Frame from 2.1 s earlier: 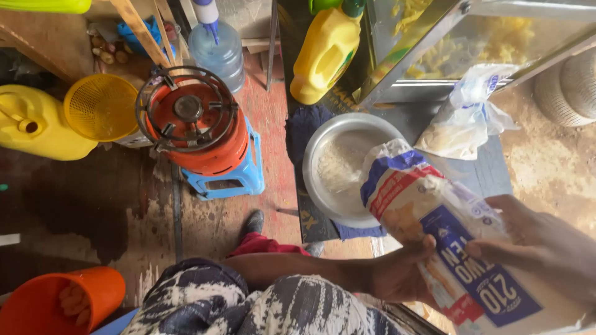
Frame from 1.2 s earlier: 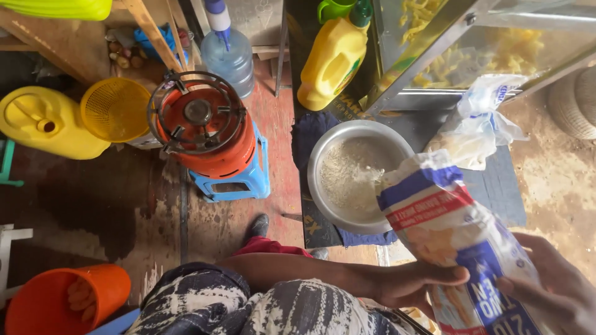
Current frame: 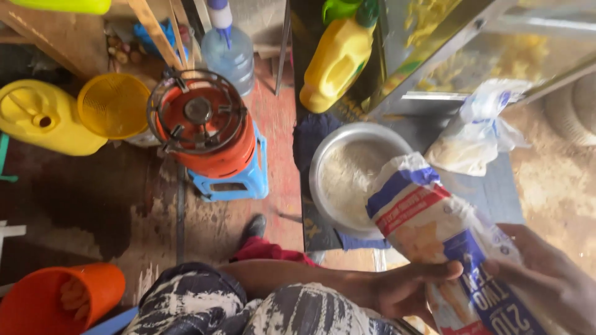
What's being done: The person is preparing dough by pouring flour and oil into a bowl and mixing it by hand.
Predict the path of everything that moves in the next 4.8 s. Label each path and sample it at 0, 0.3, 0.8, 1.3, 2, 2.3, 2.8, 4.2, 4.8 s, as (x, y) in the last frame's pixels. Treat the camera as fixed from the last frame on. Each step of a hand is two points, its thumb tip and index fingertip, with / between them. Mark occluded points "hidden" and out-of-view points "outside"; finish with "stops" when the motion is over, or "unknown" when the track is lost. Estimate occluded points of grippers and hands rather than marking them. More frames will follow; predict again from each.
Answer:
white, blue and red flour bag: (447, 247) (454, 252) (456, 251) (456, 260) (443, 247) (441, 245) (440, 246) (455, 258) (448, 246)
left hand: (456, 269)/(476, 276) (457, 260)/(479, 270) (481, 284)/(494, 289) (479, 288)/(487, 275) (464, 263)/(475, 267) (461, 260)/(471, 264) (463, 264)/(473, 267) (487, 296)/(497, 265) (478, 287)/(490, 246)
right hand: (487, 263)/(480, 238) (488, 256)/(485, 237) (506, 278)/(499, 244) (496, 272)/(486, 251) (475, 245)/(472, 229) (470, 241)/(462, 231) (470, 242)/(466, 237) (478, 264)/(472, 244) (494, 257)/(485, 234)

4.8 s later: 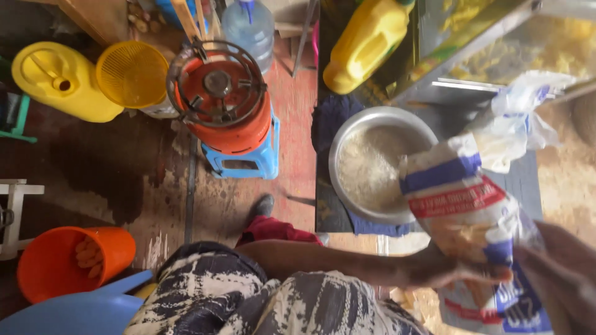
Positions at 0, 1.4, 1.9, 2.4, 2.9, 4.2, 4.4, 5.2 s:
white, blue and red flour bag: (470, 233) (454, 235) (469, 234) (467, 233) (456, 236) (465, 242) (466, 239) (474, 236)
left hand: (506, 275)/(517, 237) (492, 262)/(484, 224) (507, 276)/(511, 261) (506, 279)/(508, 253) (495, 272)/(496, 270) (508, 279)/(512, 270) (508, 278)/(511, 271) (514, 286)/(513, 268)
right hand: (517, 249)/(510, 226) (483, 243)/(468, 237) (502, 244)/(496, 233) (506, 248)/(499, 230) (484, 247)/(483, 256) (497, 248)/(486, 248) (495, 238)/(499, 267) (518, 245)/(510, 230)

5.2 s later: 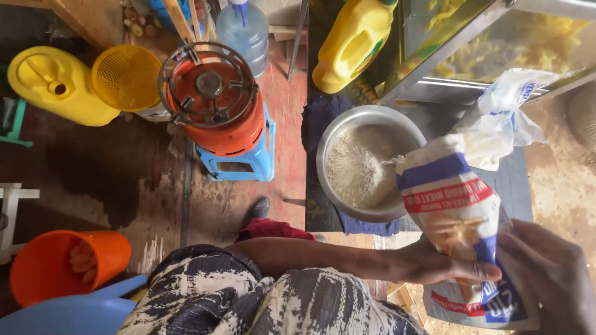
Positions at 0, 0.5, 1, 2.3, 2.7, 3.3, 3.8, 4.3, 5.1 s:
white, blue and red flour bag: (458, 231) (471, 223) (449, 224) (516, 213) (512, 196) (543, 215) (536, 222) (534, 232) (515, 230)
left hand: (495, 277)/(496, 260) (474, 276)/(481, 252) (480, 267)/(486, 247) (479, 251)/(459, 203) (498, 249)/(479, 175) (530, 256)/(543, 180) (511, 260)/(526, 192) (582, 218)/(541, 188) (546, 209)/(530, 194)
right hand: (502, 238)/(495, 224) (500, 248)/(498, 237) (487, 230)/(490, 224) (515, 254)/(530, 231) (554, 259)/(559, 242) (557, 227)/(544, 219) (583, 201)/(558, 206) (580, 207)/(573, 195) outside/(582, 214)

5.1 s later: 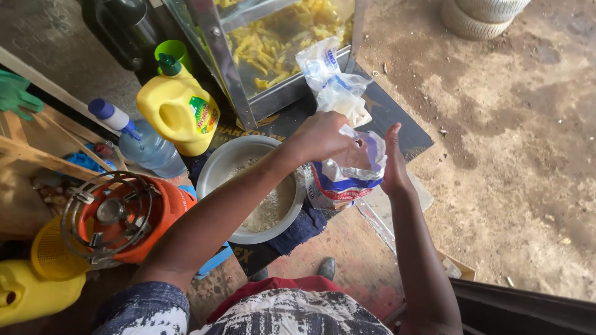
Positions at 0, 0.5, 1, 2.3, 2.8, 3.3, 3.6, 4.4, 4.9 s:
white, blue and red flour bag: (346, 172) (352, 174) (352, 184) (347, 170) (343, 113) (275, 110) (217, 154) (316, 112) (337, 157)
left hand: (351, 142)/(349, 135) (345, 138)/(348, 141) (343, 143)/(346, 149) (332, 140)/(327, 144) (295, 88)/(296, 95) (221, 91)/(226, 115) (225, 104)/(232, 124) (270, 94)/(255, 72) (340, 131)/(332, 128)
right hand: (403, 122)/(384, 125) (428, 149)/(378, 140) (404, 166)/(367, 161) (378, 138)/(371, 122) outside (280, 30)/(288, 42) (286, 107)/(298, 62) (379, 67)/(393, 30) (373, 111)/(362, 100)

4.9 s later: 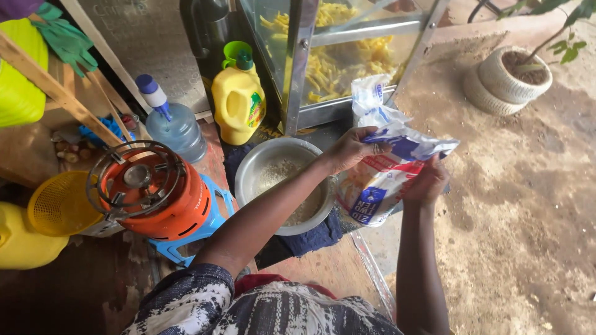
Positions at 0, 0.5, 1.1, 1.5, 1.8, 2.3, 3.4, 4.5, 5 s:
left hand: (398, 152)/(391, 149) (420, 151)/(404, 142) (395, 171)/(384, 153) (388, 152)/(372, 145) (374, 164)/(372, 153) (372, 161)/(376, 152) (391, 178)/(379, 151) (386, 171)/(391, 163) (386, 170)/(389, 162)
right hand: (429, 144)/(419, 133) (438, 178)/(435, 169) (412, 177)/(413, 178) (420, 185)/(418, 188) (428, 179)/(447, 168) (403, 138)/(407, 145) (403, 142)/(400, 149) (405, 161)/(425, 134) (394, 176)/(401, 165)

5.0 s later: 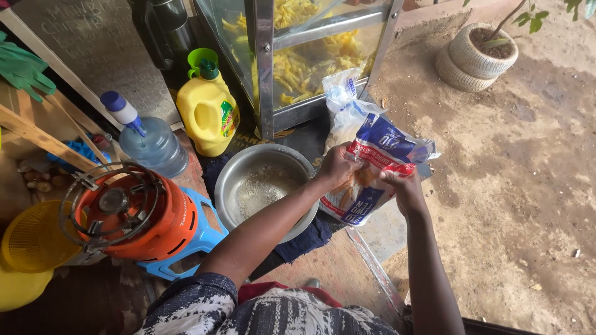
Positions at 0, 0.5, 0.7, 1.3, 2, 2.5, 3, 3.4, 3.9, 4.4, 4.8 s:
white, blue and red flour bag: (370, 173) (369, 173) (367, 171) (369, 176) (366, 182) (362, 188) (362, 192) (365, 191) (362, 189) (358, 192) (356, 195)
left hand: (365, 166)/(367, 158) (368, 160)/(360, 154) (361, 165)/(355, 151) (363, 150)/(361, 154) (354, 123)/(361, 129) (364, 161)/(365, 152) (361, 157)/(378, 156) (357, 152)/(372, 156) (355, 150)/(371, 155) (386, 148)/(372, 153) (368, 175)/(369, 165)
right hand: (373, 173)/(380, 160) (384, 158)/(388, 162) (385, 158)/(390, 160) (391, 157)/(395, 146) (395, 161)/(398, 161) (393, 165)/(392, 165) (387, 169)/(385, 164) (407, 157)/(395, 154) (395, 170)/(394, 166) (394, 175)/(388, 176) (394, 176)/(388, 177)

